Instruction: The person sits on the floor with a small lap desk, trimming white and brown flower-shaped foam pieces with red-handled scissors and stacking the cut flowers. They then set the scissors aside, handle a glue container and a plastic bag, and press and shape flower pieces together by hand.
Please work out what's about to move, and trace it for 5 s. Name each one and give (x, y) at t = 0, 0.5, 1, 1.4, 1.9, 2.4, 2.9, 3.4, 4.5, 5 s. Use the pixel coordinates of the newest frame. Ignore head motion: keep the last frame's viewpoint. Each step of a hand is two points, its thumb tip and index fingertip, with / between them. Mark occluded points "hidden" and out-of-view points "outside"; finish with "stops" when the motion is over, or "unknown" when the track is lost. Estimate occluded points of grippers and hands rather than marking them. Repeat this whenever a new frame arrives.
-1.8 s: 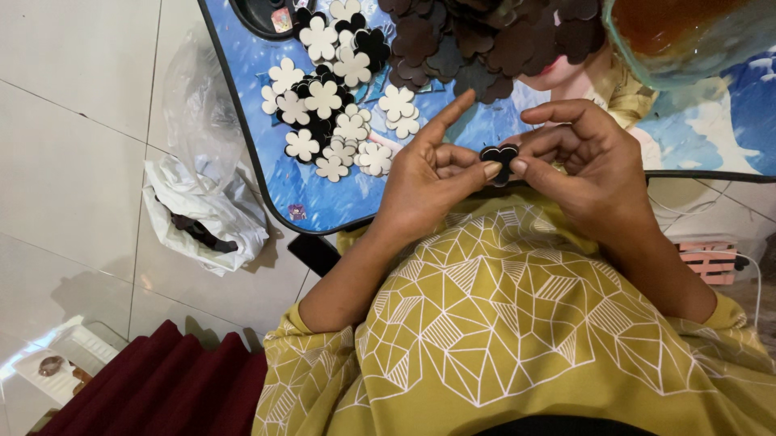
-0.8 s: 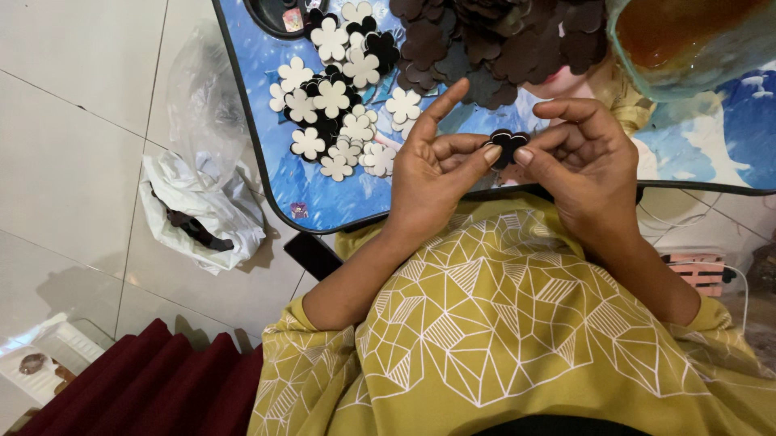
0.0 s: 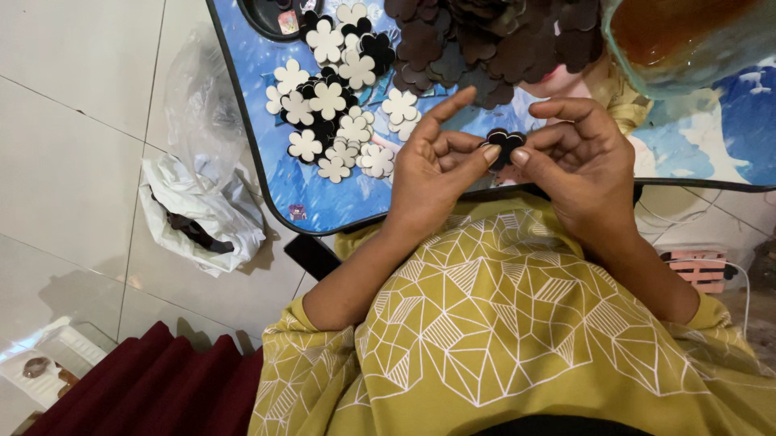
layered black and brown foam flower: (503, 148) (500, 154) (484, 137) outside outside outside stops
left hand: (492, 155)/(470, 91) (501, 159)/(492, 101) (474, 132)/(465, 70) outside outside outside (414, 57)/(392, 15) (491, 81)/(490, 32) (491, 79)/(490, 58) (491, 69)/(486, 55)
right hand: (522, 153)/(537, 112) (503, 182)/(523, 107) (494, 174)/(539, 85) (504, 150)/(551, 59) (507, 145)/(544, 67) (511, 148)/(536, 84) (633, 109)/(662, 84) (569, 94)/(629, 48) (593, 114)/(652, 87) (584, 130)/(624, 122)

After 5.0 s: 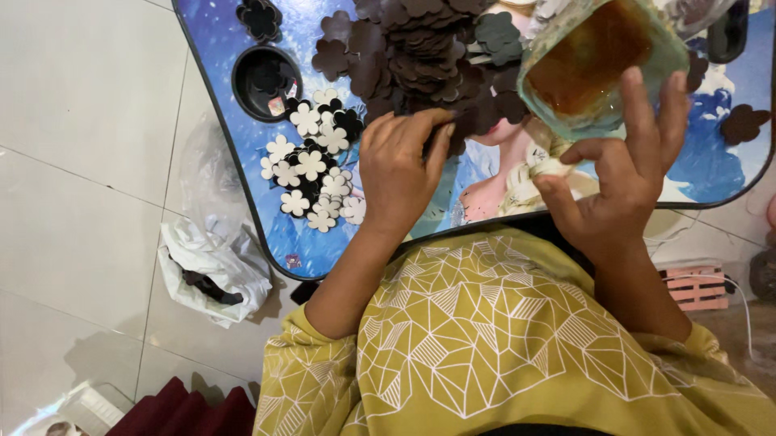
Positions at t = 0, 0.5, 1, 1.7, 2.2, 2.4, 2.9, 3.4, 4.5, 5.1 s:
brown foam flower: hidden (442, 192) (436, 199) (436, 199) (436, 199) (436, 199) (436, 199) (436, 199) (436, 199) (446, 208)
white and black foam flower: (365, 162) (365, 162) (367, 165) (448, 192) (452, 198) (454, 198) (455, 198) (454, 196) (499, 183) (470, 216)
left hand: (451, 128)/(445, 118) (454, 188)/(448, 169) (379, 173)/(357, 150) (439, 194)/(439, 163) (441, 197)/(433, 152) (440, 197)/(432, 152) (442, 194)/(432, 151) (441, 193)/(429, 147) (446, 200)/(435, 174) (442, 203)/(442, 192)
right hand: (538, 171)/(573, 159) (513, 181)/(521, 160) (500, 174)/(507, 156) (484, 193)/(459, 191) (490, 193)/(463, 188) (480, 198)/(459, 191) (476, 202)/(459, 192) (482, 209)/(460, 206) (520, 187)/(560, 135) (495, 209)/(504, 143)

